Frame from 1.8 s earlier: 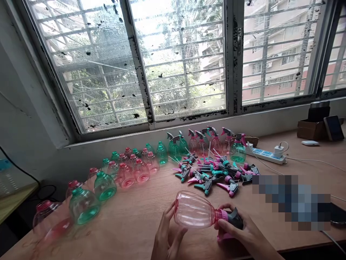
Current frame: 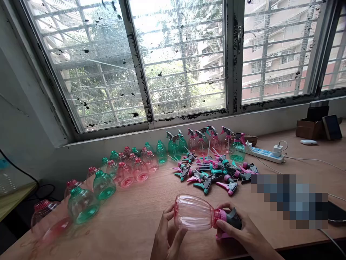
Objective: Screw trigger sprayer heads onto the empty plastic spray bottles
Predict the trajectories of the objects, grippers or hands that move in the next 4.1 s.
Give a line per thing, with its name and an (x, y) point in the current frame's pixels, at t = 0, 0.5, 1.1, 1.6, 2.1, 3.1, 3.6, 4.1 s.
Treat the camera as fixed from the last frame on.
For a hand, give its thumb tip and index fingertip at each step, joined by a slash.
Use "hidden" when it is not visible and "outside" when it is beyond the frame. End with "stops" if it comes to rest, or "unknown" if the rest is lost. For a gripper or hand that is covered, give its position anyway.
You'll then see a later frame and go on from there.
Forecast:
pink spray bottle with trigger head: (200, 214) (199, 214) (201, 210) (201, 210) (201, 213) hidden hidden (201, 138)
right hand: (217, 219)/(218, 214) (216, 223)/(216, 215) (216, 218)/(217, 219) (217, 217)/(218, 218) (221, 211)/(221, 227) unknown

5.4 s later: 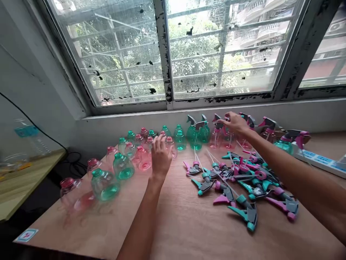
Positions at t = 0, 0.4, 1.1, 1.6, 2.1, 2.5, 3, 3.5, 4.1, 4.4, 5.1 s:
translucent pink bottle: (158, 155) (171, 172) (198, 221) (201, 213) (202, 212) (224, 227) (223, 228) (223, 231) (228, 230) (230, 227) (228, 236)
pink and gray trigger sprayer head: hidden hidden (270, 178) (299, 214) (328, 238) (283, 241) (282, 243) (284, 249) (287, 247) (290, 248) (286, 247)
left hand: (175, 148)/(172, 140) (176, 167)/(178, 158) (204, 240)/(192, 202) (206, 230)/(190, 198) (201, 225)/(190, 198) (224, 259)/(204, 205) (227, 259)/(202, 204) outside/(203, 204) outside/(207, 208) (224, 257)/(206, 208) outside/(208, 211)
right hand: (221, 118)/(228, 114) (256, 166)/(249, 156) (273, 179)/(255, 170) (298, 225)/(295, 206) (322, 231)/(303, 217) (277, 231)/(262, 222) (270, 239)/(255, 227) (268, 245)/(260, 234) (272, 242)/(262, 232) (272, 242)/(263, 233) (273, 247)/(261, 231)

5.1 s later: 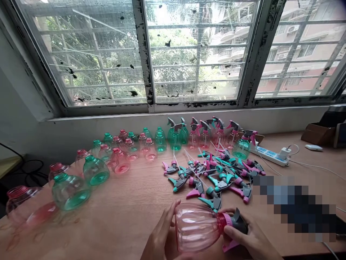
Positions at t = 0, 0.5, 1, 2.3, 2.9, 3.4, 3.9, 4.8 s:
left hand: (189, 257)/(176, 204) (182, 247)/(177, 207) (186, 248)/(178, 205) (183, 245)/(177, 204) outside/(174, 203) outside/(174, 203) outside/(174, 203) (188, 255)/(175, 202)

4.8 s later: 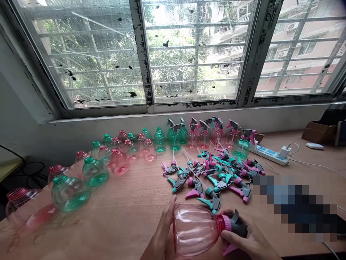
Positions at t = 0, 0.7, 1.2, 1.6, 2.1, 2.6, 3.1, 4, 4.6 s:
left hand: (186, 256)/(173, 203) outside/(172, 203) outside/(173, 203) outside/(173, 202) (188, 256)/(173, 202) (185, 254)/(175, 205) (183, 250)/(175, 206) (183, 249)/(176, 207) (189, 259)/(175, 203)
right hand: (223, 232)/(219, 219) (222, 232)/(218, 218) (222, 230)/(218, 219) (222, 229)/(218, 217) (221, 229)/(217, 217) (222, 227)/(217, 215) (222, 226)/(218, 217) (222, 224)/(219, 214) (222, 228)/(219, 219)

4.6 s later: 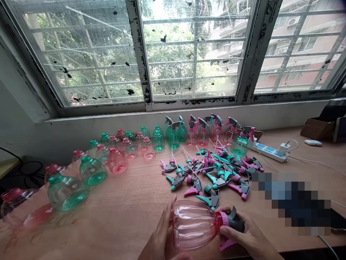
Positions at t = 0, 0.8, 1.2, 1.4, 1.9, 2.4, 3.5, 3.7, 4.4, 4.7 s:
left hand: (187, 257)/(173, 201) (186, 256)/(168, 199) (184, 254)/(169, 200) (183, 247)/(171, 202) (181, 245)/(171, 203) (181, 248)/(172, 203) (179, 239)/(175, 206) (181, 246)/(172, 204) (176, 245)/(174, 205) (170, 253)/(169, 202)
right hand: (221, 225)/(217, 216) (220, 234)/(216, 224) (220, 232)/(215, 221) (220, 231)/(215, 220) (220, 230)/(216, 222) (220, 225)/(218, 225) (220, 217)/(216, 219) (220, 218)/(217, 220) unknown

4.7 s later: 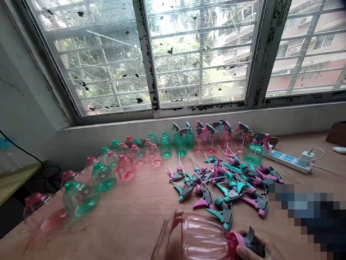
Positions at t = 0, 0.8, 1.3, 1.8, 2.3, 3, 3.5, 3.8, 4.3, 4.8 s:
translucent pink bottle: (204, 238) (206, 238) (205, 227) (204, 216) (182, 141) (180, 153) (177, 154) (179, 152) (179, 152) (182, 153)
pink and gray trigger sprayer head: hidden hidden hidden (249, 216) (194, 128) (181, 137) (178, 139) (180, 136) (181, 136) (184, 138)

